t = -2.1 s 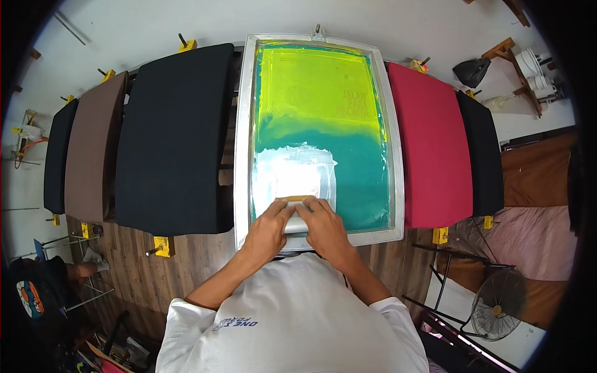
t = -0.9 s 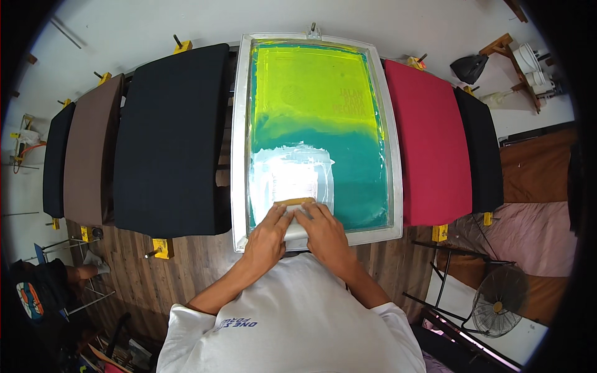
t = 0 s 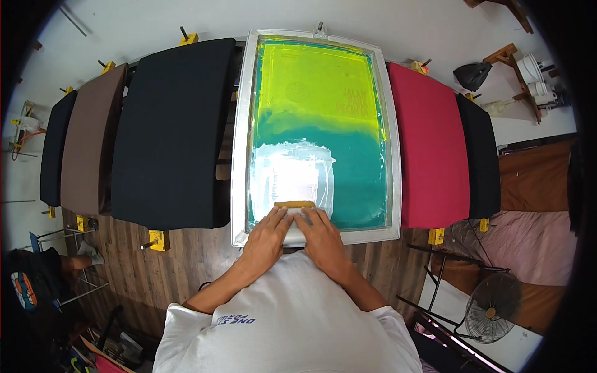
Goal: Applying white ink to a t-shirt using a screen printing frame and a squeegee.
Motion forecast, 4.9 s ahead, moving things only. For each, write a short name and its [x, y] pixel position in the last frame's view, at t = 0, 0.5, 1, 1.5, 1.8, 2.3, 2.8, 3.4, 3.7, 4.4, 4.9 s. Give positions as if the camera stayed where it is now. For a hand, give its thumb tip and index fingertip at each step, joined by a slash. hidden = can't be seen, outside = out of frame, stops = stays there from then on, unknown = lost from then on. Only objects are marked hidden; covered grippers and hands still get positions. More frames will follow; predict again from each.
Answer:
squeegee with metal handle and yellow blade: [294, 221] [293, 223] [294, 228] [294, 233] [299, 215] [294, 219] [296, 175] [292, 185] [289, 163] [295, 191] [300, 206]
left hand: [274, 239]/[289, 212] [274, 242]/[289, 216] [272, 247]/[289, 221] [274, 251]/[290, 226] [276, 226]/[292, 204] [272, 231]/[287, 207] [277, 180]/[290, 166] [275, 192]/[288, 175] [272, 167]/[285, 154] [276, 197]/[289, 186] [278, 212]/[286, 201]
right hand: [310, 231]/[299, 215] [308, 235]/[298, 218] [308, 240]/[298, 223] [310, 244]/[299, 228] [317, 221]/[301, 205] [310, 228]/[299, 211] [314, 179]/[300, 166] [310, 187]/[298, 175] [307, 168]/[298, 155] [310, 200]/[301, 185] [316, 214]/[306, 204]

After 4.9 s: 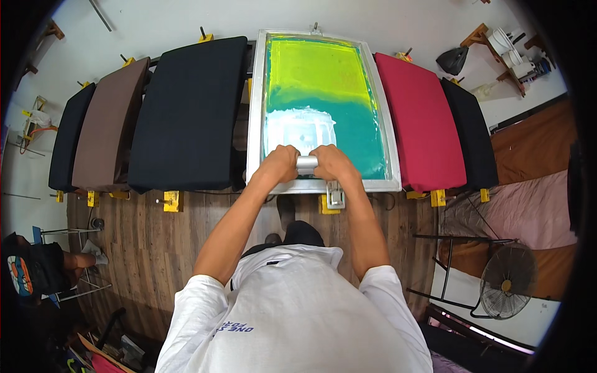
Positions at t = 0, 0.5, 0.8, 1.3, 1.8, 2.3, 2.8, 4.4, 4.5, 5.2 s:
squeegee with metal handle and yellow blade: [307, 163] [303, 175] [303, 152] [307, 183] [309, 145] [310, 146] [306, 178] [306, 167] [306, 168] [302, 143]
left hand: [287, 168]/[295, 160] [288, 189]/[300, 169] [285, 157]/[297, 146] [292, 197]/[303, 176] [291, 152]/[301, 136] [292, 150]/[301, 142] [290, 190]/[301, 170] [289, 169]/[299, 156] [289, 171]/[299, 159] [288, 145]/[298, 135]
right hand: [322, 169]/[312, 163] [317, 185]/[308, 172] [316, 156]/[308, 146] [324, 191]/[311, 173] [321, 152]/[311, 137] [323, 150]/[312, 138] [321, 188]/[310, 169] [318, 172]/[309, 157] [318, 174]/[309, 159] [315, 147]/[306, 135]

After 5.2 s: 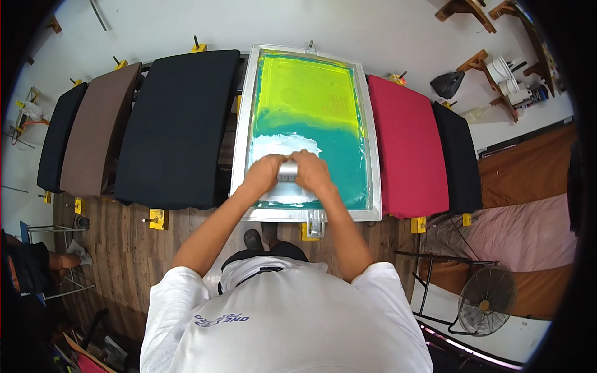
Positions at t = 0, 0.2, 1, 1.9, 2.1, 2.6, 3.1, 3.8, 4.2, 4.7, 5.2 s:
squeegee with metal handle and yellow blade: [287, 170] [288, 203] [284, 153] [288, 192] [287, 193] [290, 155] [280, 171] [279, 175] [282, 182] [285, 160] [273, 151]
left hand: [272, 171]/[283, 162] [272, 209]/[285, 191] [269, 156]/[279, 148] [272, 196]/[280, 188] [272, 199]/[279, 191] [279, 167]/[281, 156] [268, 176]/[284, 160] [268, 179]/[277, 166] [272, 188]/[281, 171] [268, 157]/[284, 153] [255, 153]/[269, 147]
right hand: [299, 174]/[291, 161] [301, 210]/[293, 194] [296, 160]/[289, 150] [299, 200]/[291, 188] [301, 202]/[291, 190] [305, 165]/[296, 156] [295, 175]/[292, 165] [293, 190]/[284, 167] [296, 198]/[287, 175] [297, 168]/[291, 156] [286, 161]/[281, 151]

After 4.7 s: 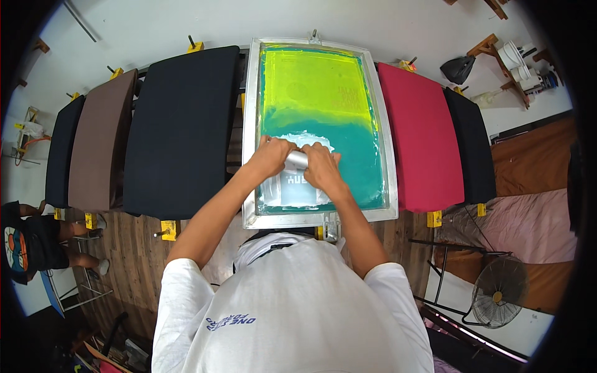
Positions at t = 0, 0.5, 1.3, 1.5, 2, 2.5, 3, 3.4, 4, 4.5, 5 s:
squeegee with metal handle and yellow blade: [297, 159] [284, 151] [297, 186] [297, 165] [283, 182] [300, 154] [315, 186] [313, 190] [294, 186] [298, 169] [308, 177]
left hand: [279, 157]/[296, 152] [265, 154]/[279, 147] [280, 195]/[287, 183] [280, 172]/[297, 158] [266, 196]/[280, 173] [281, 158]/[296, 149] [295, 183]/[306, 181] [291, 187]/[304, 183] [277, 194]/[299, 175] [286, 174]/[291, 160] [295, 181]/[306, 165]
right hand: [310, 167]/[303, 155] [298, 161]/[292, 150] [315, 186]/[303, 182] [315, 173]/[305, 162] [296, 183]/[286, 173] [315, 159]/[304, 150] [327, 196]/[320, 183] [324, 200]/[317, 186] [311, 189]/[306, 174] [313, 183]/[300, 162] [324, 188]/[312, 169]

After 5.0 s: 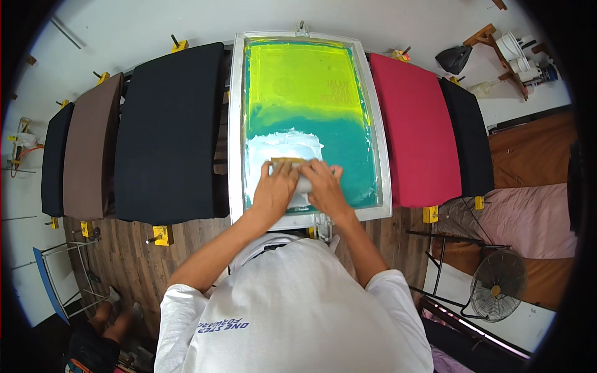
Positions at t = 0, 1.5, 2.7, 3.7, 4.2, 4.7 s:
squeegee with metal handle and yellow blade: [297, 177] [291, 196] [296, 209] [296, 167] [293, 209] [290, 187]
left hand: [283, 182]/[294, 165] [274, 203]/[284, 189] [281, 214]/[291, 198] [278, 174]/[288, 162] [274, 216]/[288, 194] [271, 199]/[286, 175]
right hand: [313, 188]/[301, 169] [310, 197]/[297, 187] [315, 219]/[300, 200] [312, 175]/[298, 158] [309, 211]/[295, 194] [307, 193]/[293, 174]

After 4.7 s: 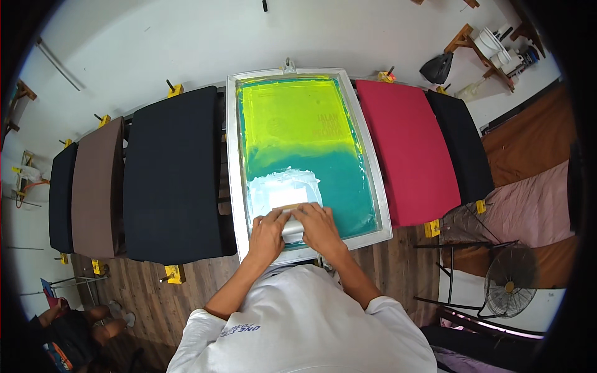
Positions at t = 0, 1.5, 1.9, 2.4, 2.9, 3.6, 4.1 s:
squeegee with metal handle and yellow blade: [292, 222] [290, 227] [292, 227] [293, 224] [293, 234] [294, 236] [295, 241]
left hand: [275, 234]/[287, 211] [274, 244]/[286, 218] [275, 246]/[287, 219] [276, 245]/[288, 218] [276, 252]/[289, 226] [279, 252]/[291, 228] [280, 257]/[293, 231]
right hand: [309, 226]/[294, 209] [307, 235]/[293, 217] [308, 237]/[294, 219] [307, 237]/[295, 219] [310, 244]/[297, 226] [311, 246]/[298, 228] [313, 250]/[299, 232]

